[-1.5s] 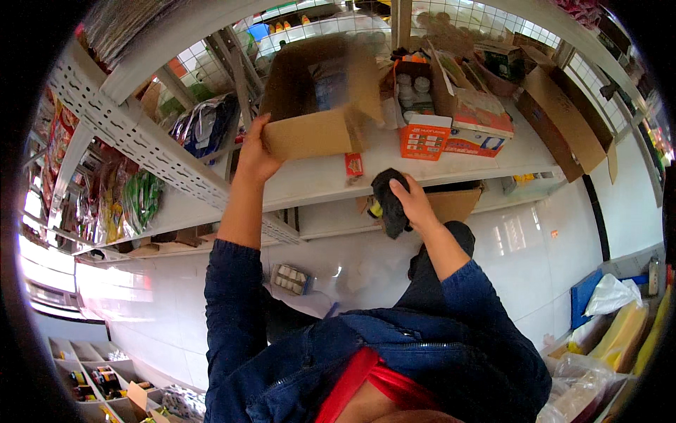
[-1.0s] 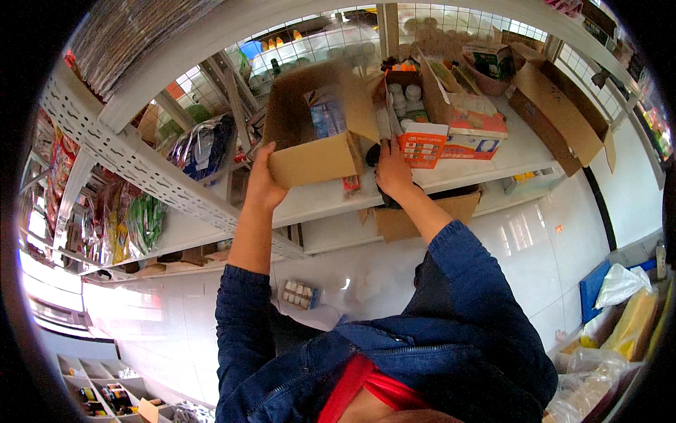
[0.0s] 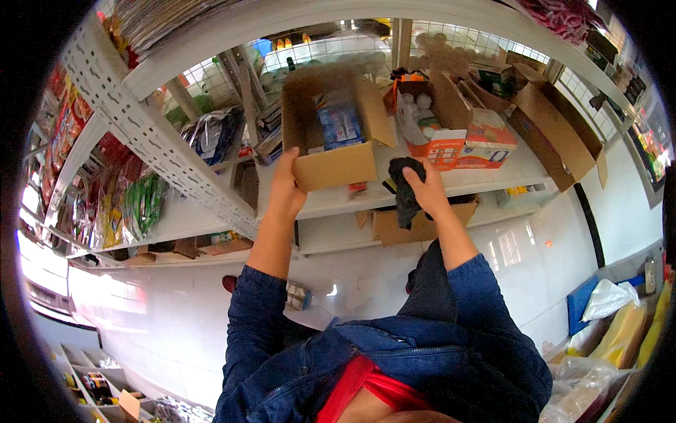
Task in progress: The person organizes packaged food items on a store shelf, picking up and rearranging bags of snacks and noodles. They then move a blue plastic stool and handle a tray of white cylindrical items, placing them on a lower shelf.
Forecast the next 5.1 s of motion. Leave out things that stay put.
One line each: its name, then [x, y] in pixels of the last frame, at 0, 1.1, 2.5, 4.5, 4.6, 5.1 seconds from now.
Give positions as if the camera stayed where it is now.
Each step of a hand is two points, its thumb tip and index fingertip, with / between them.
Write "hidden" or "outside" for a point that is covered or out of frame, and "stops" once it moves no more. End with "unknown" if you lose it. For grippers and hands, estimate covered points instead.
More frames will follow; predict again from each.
open brown cardboard box with blue packs: [330, 132] [310, 156] [519, 266] [467, 275] [470, 277] [440, 268]
dark gray and yellow cleaning cloth: [406, 188] [388, 200] [520, 323] [481, 291] [488, 288] [400, 232]
left hand: [292, 150]/[301, 150] [331, 188]/[301, 176] [328, 241]/[315, 227] [333, 263]/[317, 251] [333, 262]/[317, 250] [336, 257]/[327, 249]
right hand: [409, 169]/[409, 163] [384, 151]/[377, 162] [531, 296]/[519, 306] [489, 274]/[482, 279] [494, 267]/[487, 273] [425, 200]/[406, 200]

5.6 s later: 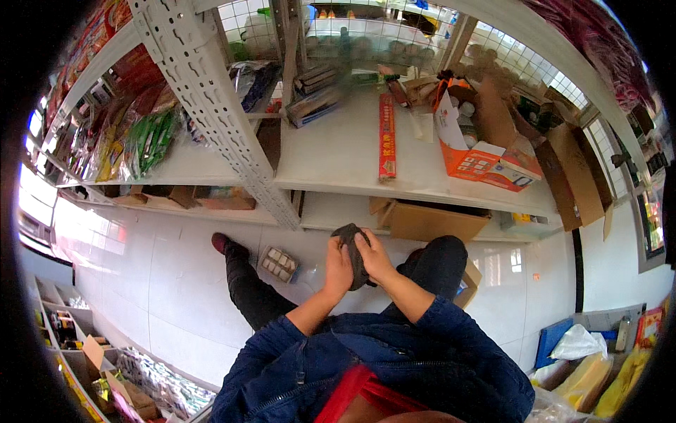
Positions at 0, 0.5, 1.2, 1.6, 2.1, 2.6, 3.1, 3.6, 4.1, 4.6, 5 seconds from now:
dark gray and yellow cleaning cloth: [353, 254] [362, 249] [331, 258] [292, 271] [313, 263] [304, 270] [302, 275] [303, 268] [302, 259] [297, 258] [310, 247]
green glass bottle: [367, 78] [367, 78] [367, 78] [367, 78] [396, 78] [384, 52] [356, 54] [352, 51] stops
left hand: [345, 246]/[345, 237] [362, 256]/[358, 240] [315, 240]/[322, 243] [269, 254]/[281, 256] [295, 245]/[302, 252] [289, 254]/[296, 260] [286, 262]/[292, 269] [287, 250]/[292, 250] [288, 243]/[289, 238] [283, 262]/[274, 255] [321, 279]/[314, 258]
right hand: [356, 236]/[351, 233] [375, 228]/[366, 230] [362, 195]/[362, 190] [373, 73]/[382, 72] [403, 69]/[412, 59] [380, 54]/[394, 44] [361, 62]/[358, 51] [373, 71]/[381, 59] [302, 247]/[292, 224] [300, 229]/[285, 229] [322, 199]/[312, 190]

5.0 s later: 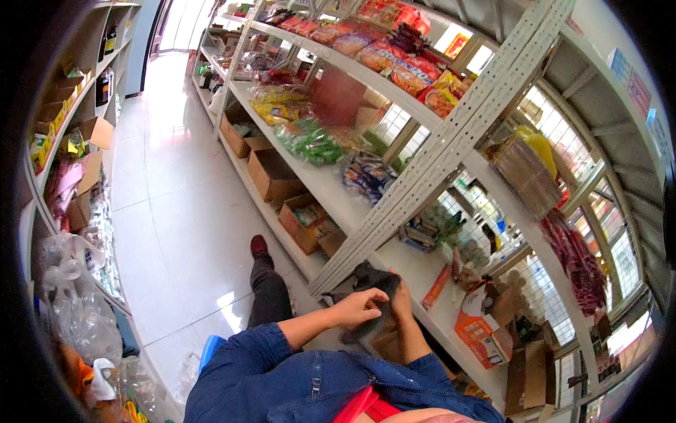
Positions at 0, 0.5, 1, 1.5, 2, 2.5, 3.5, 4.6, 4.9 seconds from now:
dark gray and yellow cleaning cloth: [372, 296] [355, 318] [361, 312] [405, 302] [384, 257] [387, 258] [426, 294] [398, 279] [405, 281]
long narrow red box: [436, 287] [436, 287] [436, 287] [436, 287] [436, 287] [436, 287] [457, 283] [471, 263] [471, 263]
small blue and white carton: [418, 239] [418, 239] [418, 239] [418, 239] [418, 239] [418, 239] [416, 236] [415, 272] [398, 277]
left hand: [379, 310]/[384, 298] [359, 334]/[373, 297] [362, 331]/[380, 299] [353, 348]/[371, 331] [337, 330]/[348, 318] [340, 325]/[349, 315] [400, 236]/[407, 216] [392, 285]/[387, 254] [392, 289]/[396, 264]
right hand: [394, 281]/[390, 273] [379, 295]/[366, 300] [383, 292]/[370, 291] [427, 286]/[420, 279] [372, 262]/[372, 251] [382, 254]/[382, 243] [425, 289]/[441, 284] [391, 273]/[392, 263] [407, 267]/[413, 262]

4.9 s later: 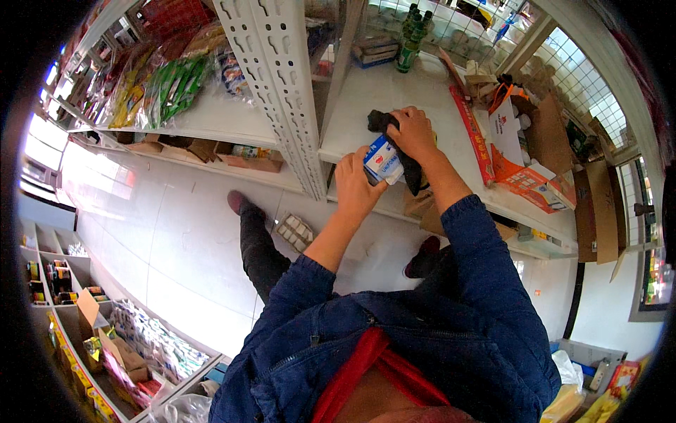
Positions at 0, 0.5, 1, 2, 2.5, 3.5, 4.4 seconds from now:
dark gray and yellow cleaning cloth: [399, 146] [451, 144] [393, 164] [442, 155] [437, 141] [418, 143] [410, 165]
small blue and white carton: [382, 161] [394, 144] [395, 135] [389, 144] [394, 149] [389, 155] [395, 151]
left hand: [384, 179]/[366, 148] [385, 176]/[372, 151] [379, 176]/[376, 152] [377, 121]/[371, 115] [370, 131]/[366, 118] [358, 131]/[362, 130] [355, 127]/[358, 129]
right hand: [391, 127]/[395, 112] [448, 118]/[457, 103] [388, 170]/[396, 154] [449, 141]/[452, 128] [435, 132]/[419, 121] [408, 123]/[417, 117] [417, 175]/[420, 159]

